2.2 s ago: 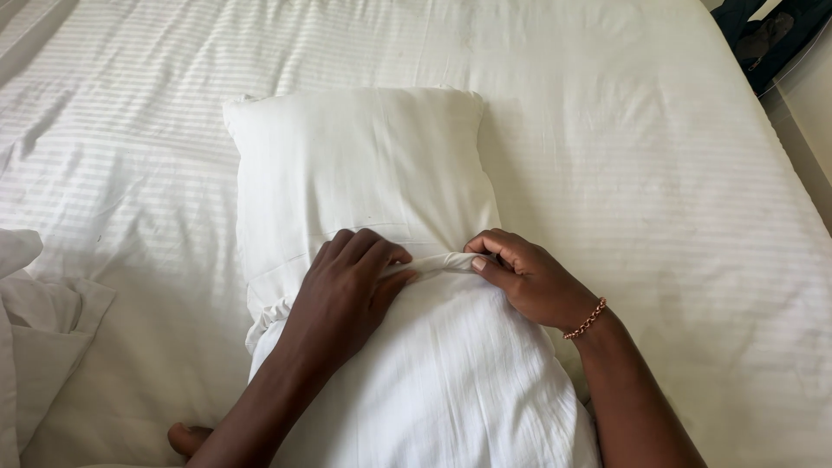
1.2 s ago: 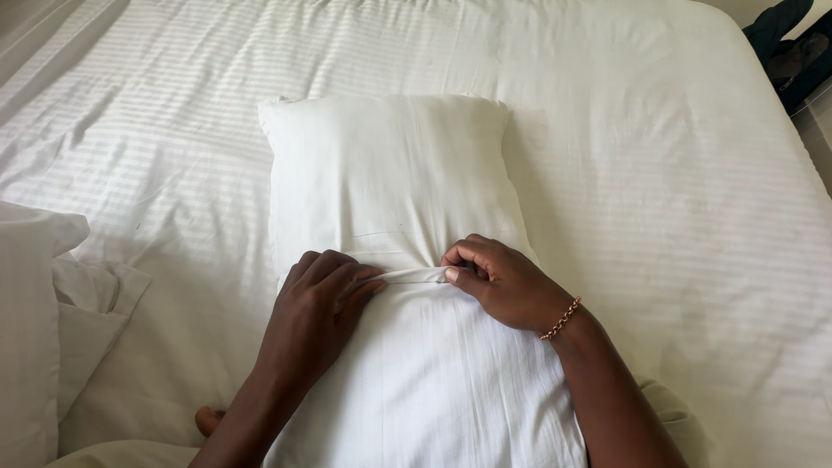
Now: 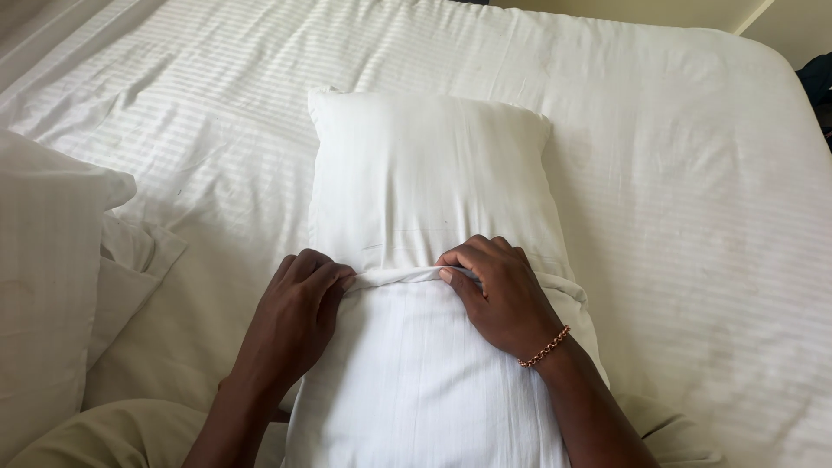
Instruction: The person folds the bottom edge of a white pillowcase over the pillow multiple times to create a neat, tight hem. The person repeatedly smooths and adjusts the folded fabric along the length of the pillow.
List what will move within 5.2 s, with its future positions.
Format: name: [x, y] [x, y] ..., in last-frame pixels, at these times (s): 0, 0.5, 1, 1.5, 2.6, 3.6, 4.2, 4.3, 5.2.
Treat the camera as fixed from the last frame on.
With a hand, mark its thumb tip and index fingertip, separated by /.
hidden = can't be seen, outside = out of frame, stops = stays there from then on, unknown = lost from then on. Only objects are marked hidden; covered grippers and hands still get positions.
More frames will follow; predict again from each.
left hand: [347, 283]/[349, 277] [332, 296]/[325, 294] [326, 296]/[326, 288] [325, 277]/[328, 272] [350, 291]/[342, 287] [324, 282]/[319, 294] [336, 276]/[342, 298] [339, 280]/[340, 296] [362, 279]/[363, 272]
right hand: [440, 275]/[445, 273] [445, 271]/[446, 271] [448, 266]/[448, 264] [463, 256]/[462, 261] [478, 252]/[478, 268] [469, 264]/[475, 258] [496, 228]/[502, 250] [488, 237]/[496, 256] [542, 255]/[541, 278]

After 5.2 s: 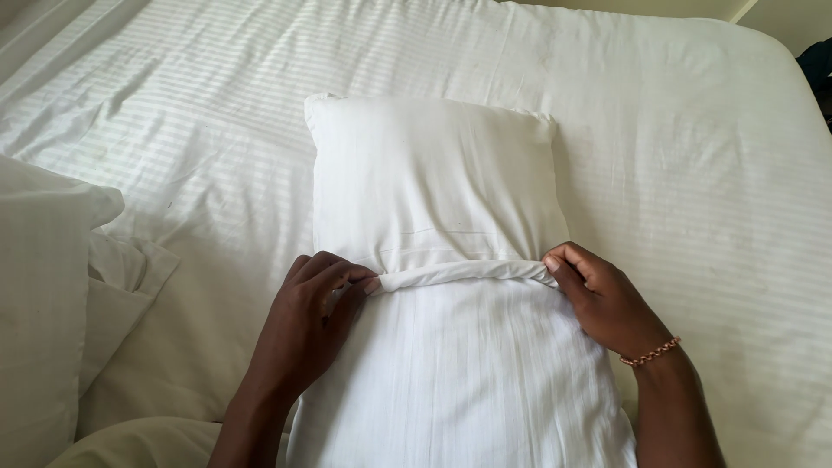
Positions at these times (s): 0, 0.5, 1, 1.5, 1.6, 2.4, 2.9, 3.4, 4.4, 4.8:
white pillow in a white pillowcase: [449, 282] [451, 284] [448, 283] [446, 286] [445, 284] [451, 285] [450, 283] [452, 284] [427, 263] [433, 247]
left hand: [369, 287]/[370, 280] [364, 285]/[357, 280] [343, 278]/[346, 287] [323, 313]/[317, 309] [320, 309]/[311, 309] [317, 292]/[342, 291] [327, 308]/[323, 312] [309, 287]/[330, 281] [360, 283]/[351, 300] [439, 313]/[412, 256]
right hand: [551, 258]/[551, 281] [572, 298]/[571, 303] [581, 282]/[563, 288] [579, 326]/[575, 312] [577, 317]/[573, 312] [587, 298]/[561, 277] [591, 295]/[571, 284] [589, 297]/[574, 293] [499, 256]/[502, 239] [495, 279]/[498, 259]

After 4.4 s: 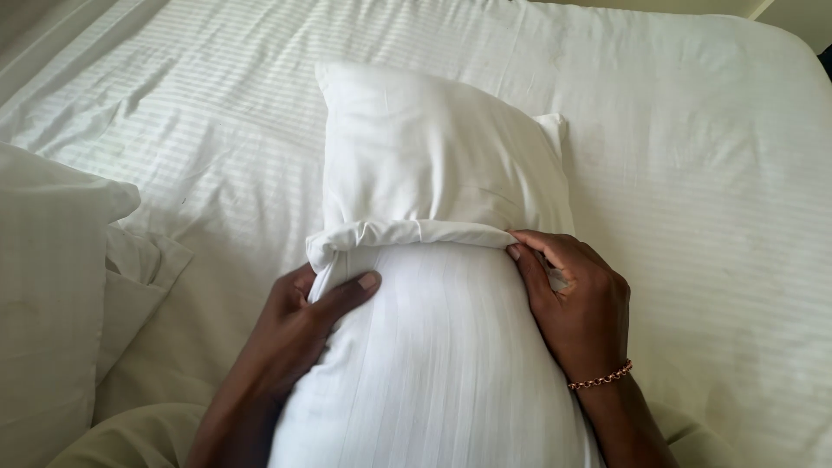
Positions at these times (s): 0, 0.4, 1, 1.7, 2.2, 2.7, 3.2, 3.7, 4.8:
white pillow in a white pillowcase: [439, 260] [446, 243] [479, 282] [503, 296] [501, 295] [512, 298] stops
left hand: [373, 279]/[363, 296] [453, 306]/[426, 251] [529, 322]/[535, 295] [578, 316]/[555, 301] [571, 323]/[546, 313] [526, 314]/[503, 321] [514, 319]/[492, 309] [468, 302]/[462, 309] [441, 288]/[445, 297]
right hand: [512, 253]/[514, 236] [508, 277]/[511, 256] [629, 303]/[626, 278] [632, 296]/[624, 306] [624, 325]/[616, 326] [614, 310]/[622, 316] [602, 322]/[596, 326] [585, 317]/[591, 323] [527, 306]/[534, 292]

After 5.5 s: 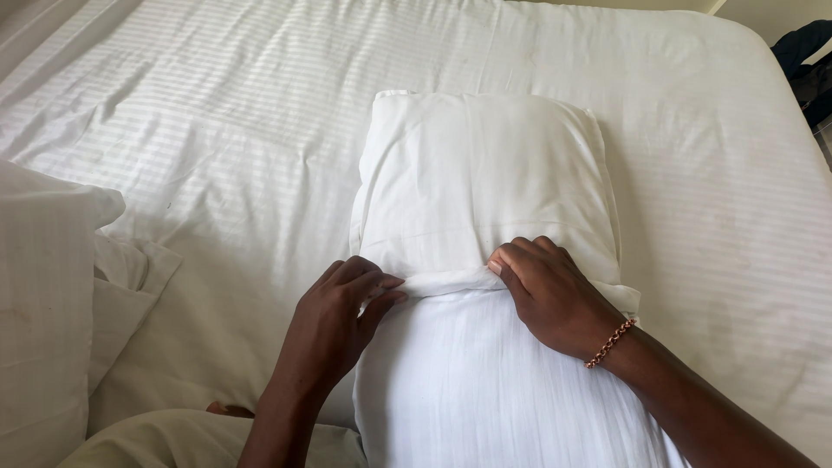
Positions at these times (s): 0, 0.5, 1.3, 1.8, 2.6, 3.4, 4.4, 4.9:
white pillow in a white pillowcase: [484, 282] [486, 280] [486, 282] [492, 282] [449, 271] [388, 257] [390, 264] [380, 265]
left hand: [401, 298]/[395, 285] [378, 271]/[381, 285] [365, 282]/[368, 285] [346, 289]/[360, 293] [351, 275]/[367, 263] [290, 276]/[304, 274] [279, 233]/[296, 232] [292, 294]/[302, 268]
right hand: [498, 265]/[506, 280] [459, 293]/[463, 275] [464, 274]/[466, 269] [442, 275]/[438, 278] [430, 235]/[428, 232] [405, 251]/[407, 237] [352, 231]/[358, 232] [345, 227]/[352, 224]

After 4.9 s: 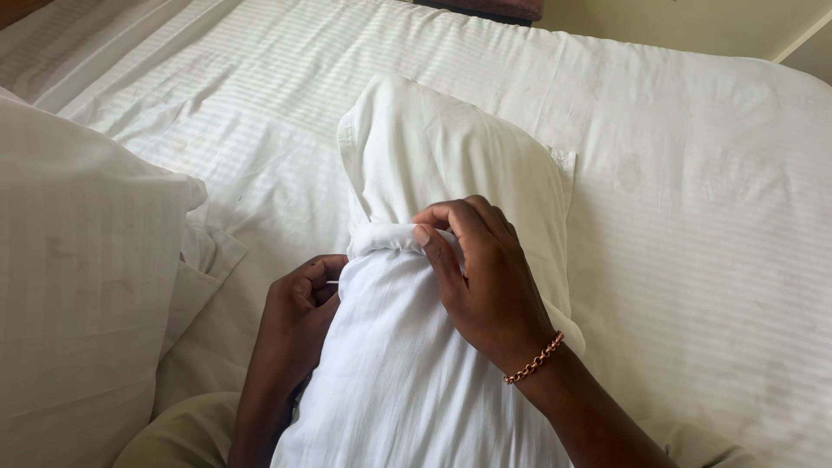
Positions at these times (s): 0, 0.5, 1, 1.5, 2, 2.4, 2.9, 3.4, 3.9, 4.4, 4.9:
white pillow in a white pillowcase: [439, 273] [446, 272] [453, 268] [449, 269] [502, 208] [523, 268] [521, 282] stops
left hand: [350, 291]/[361, 267] [373, 240]/[398, 241] [377, 275]/[385, 260] [352, 297]/[364, 253] [527, 167]/[548, 138] [636, 261]/[633, 254] [627, 284]/[628, 274] [633, 281]/[614, 290] [546, 291]/[542, 272] [496, 263]/[483, 284] [463, 296]/[453, 278]
right hand: [417, 233]/[421, 231] [412, 241]/[410, 218] [434, 217]/[454, 254] [390, 251]/[396, 230] [600, 212]/[581, 189] [680, 299]/[673, 265] [680, 279]/[657, 283] [649, 293]/[648, 274] [658, 279]/[633, 288] [627, 285]/[624, 280] [611, 263]/[602, 281]

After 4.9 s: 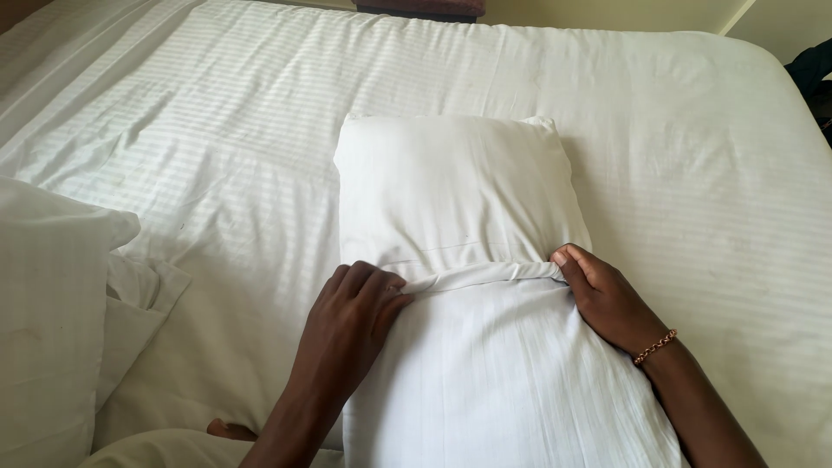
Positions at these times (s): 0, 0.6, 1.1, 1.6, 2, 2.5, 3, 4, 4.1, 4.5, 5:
white pillow in a white pillowcase: [474, 286] [474, 269] [468, 279] [467, 282] [464, 281] [467, 282] [461, 284] [465, 283] [465, 281] [458, 279] [461, 272]
left hand: [412, 305]/[401, 288] [393, 213]/[395, 243] [383, 284]/[368, 278] [346, 266]/[353, 287] [349, 281]/[339, 286] [339, 307]/[334, 307] [326, 300]/[339, 311] [331, 300]/[336, 312] [336, 305]/[330, 316] [327, 323]/[336, 322] [325, 321]/[333, 315]
right hand: [558, 256]/[553, 274] [589, 248]/[563, 255] [570, 263]/[559, 272] [562, 260]/[555, 275] [553, 272]/[556, 263] [536, 260]/[532, 259] [551, 266]/[550, 268] [609, 269]/[578, 260] [602, 267]/[572, 263] [590, 287]/[579, 298] [603, 294]/[592, 288]

